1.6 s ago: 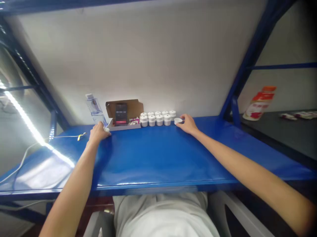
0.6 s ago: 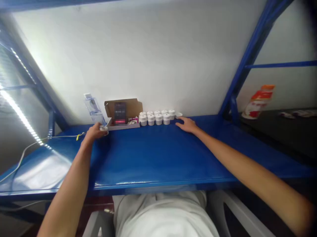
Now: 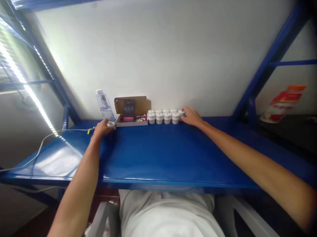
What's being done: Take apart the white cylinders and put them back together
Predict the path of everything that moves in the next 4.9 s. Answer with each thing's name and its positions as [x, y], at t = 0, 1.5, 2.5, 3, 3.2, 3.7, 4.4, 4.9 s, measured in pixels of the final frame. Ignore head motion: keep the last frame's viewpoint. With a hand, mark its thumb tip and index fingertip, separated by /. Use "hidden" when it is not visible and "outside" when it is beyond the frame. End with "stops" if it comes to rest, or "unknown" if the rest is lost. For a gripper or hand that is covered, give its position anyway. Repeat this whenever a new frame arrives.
white cylinder base: [181, 117] [160, 129] [140, 126] [122, 124] [119, 125] stops
white cylinder cap: [181, 113] [167, 128] [191, 119] stops
white cylinder base: [175, 121] [175, 121] [175, 121] [175, 121] [175, 121] [176, 121] [162, 137] [162, 131]
white cylinder cap: [175, 116] [175, 116] [175, 116] [175, 116] [175, 116] [176, 116] [167, 135] [168, 130]
left hand: [115, 129]/[110, 123] [163, 131]/[162, 130] [142, 130]/[138, 124] [125, 127]/[120, 122] [122, 128]/[117, 125] [135, 122]/[132, 120] [162, 140]/[165, 133] [162, 137]/[164, 131]
right hand: [182, 116]/[181, 112] [165, 125]/[164, 129] [188, 121]/[194, 115] [180, 125]/[180, 115] [179, 126]/[178, 116] [177, 125]/[175, 115] [162, 123]/[162, 136] [165, 123]/[163, 129]

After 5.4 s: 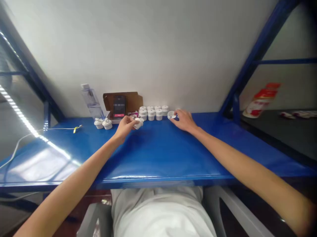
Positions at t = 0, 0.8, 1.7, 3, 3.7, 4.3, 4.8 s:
white cylinder base: [139, 123] [141, 132] [120, 123] [116, 123] stops
white cylinder base: [165, 113] [165, 113] [165, 113] [158, 132] [148, 124] [141, 127] [138, 127]
white cylinder cap: [165, 108] [165, 108] [165, 108] [162, 126] [156, 123] [170, 118] [168, 116]
left hand: [139, 121]/[134, 122] [143, 134]/[139, 128] [122, 125]/[120, 118] [152, 137]/[151, 126] [151, 126]/[150, 126] [141, 131]/[140, 122] [141, 130]/[137, 126]
right hand: [171, 119]/[173, 117] [171, 122]/[169, 117] [170, 124]/[166, 115] [158, 126]/[158, 124] [156, 124]/[154, 122] [170, 122]/[171, 116] [168, 125]/[168, 121]

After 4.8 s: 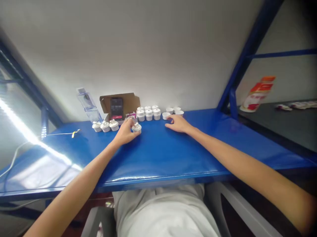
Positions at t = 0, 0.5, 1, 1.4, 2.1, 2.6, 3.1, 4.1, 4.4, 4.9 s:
white cylinder base: [137, 128] [137, 128] [137, 128] [137, 129] [123, 124] stops
white cylinder base: [157, 117] [157, 117] [157, 117] [157, 117] [157, 117] [149, 129] [154, 134] [136, 126] [133, 125] [131, 124]
white cylinder cap: [157, 112] [157, 112] [157, 112] [157, 112] [159, 113] [155, 128] [158, 132] [168, 116] stops
left hand: [139, 131]/[136, 127] [140, 132]/[136, 128] [140, 131]/[137, 127] [140, 132]/[137, 128] [125, 127]/[121, 122] [151, 133]/[149, 126] [153, 138]/[161, 137] [139, 128]/[136, 122] [136, 127]/[131, 124] [132, 127]/[129, 121]
right hand: [167, 125]/[167, 120] [165, 123]/[163, 112] [165, 122]/[164, 113] [161, 123]/[162, 113] [158, 120]/[158, 113] [152, 122]/[153, 127] [149, 122]/[153, 132] [168, 119]/[169, 116] [169, 119]/[170, 118] [168, 122]/[165, 115]

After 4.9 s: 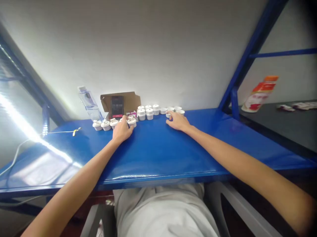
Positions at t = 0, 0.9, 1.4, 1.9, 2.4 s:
left hand: [132, 126]/[129, 120] [114, 116]/[113, 117] [111, 120]/[105, 117] [114, 120]/[108, 118] [115, 120]/[109, 119]

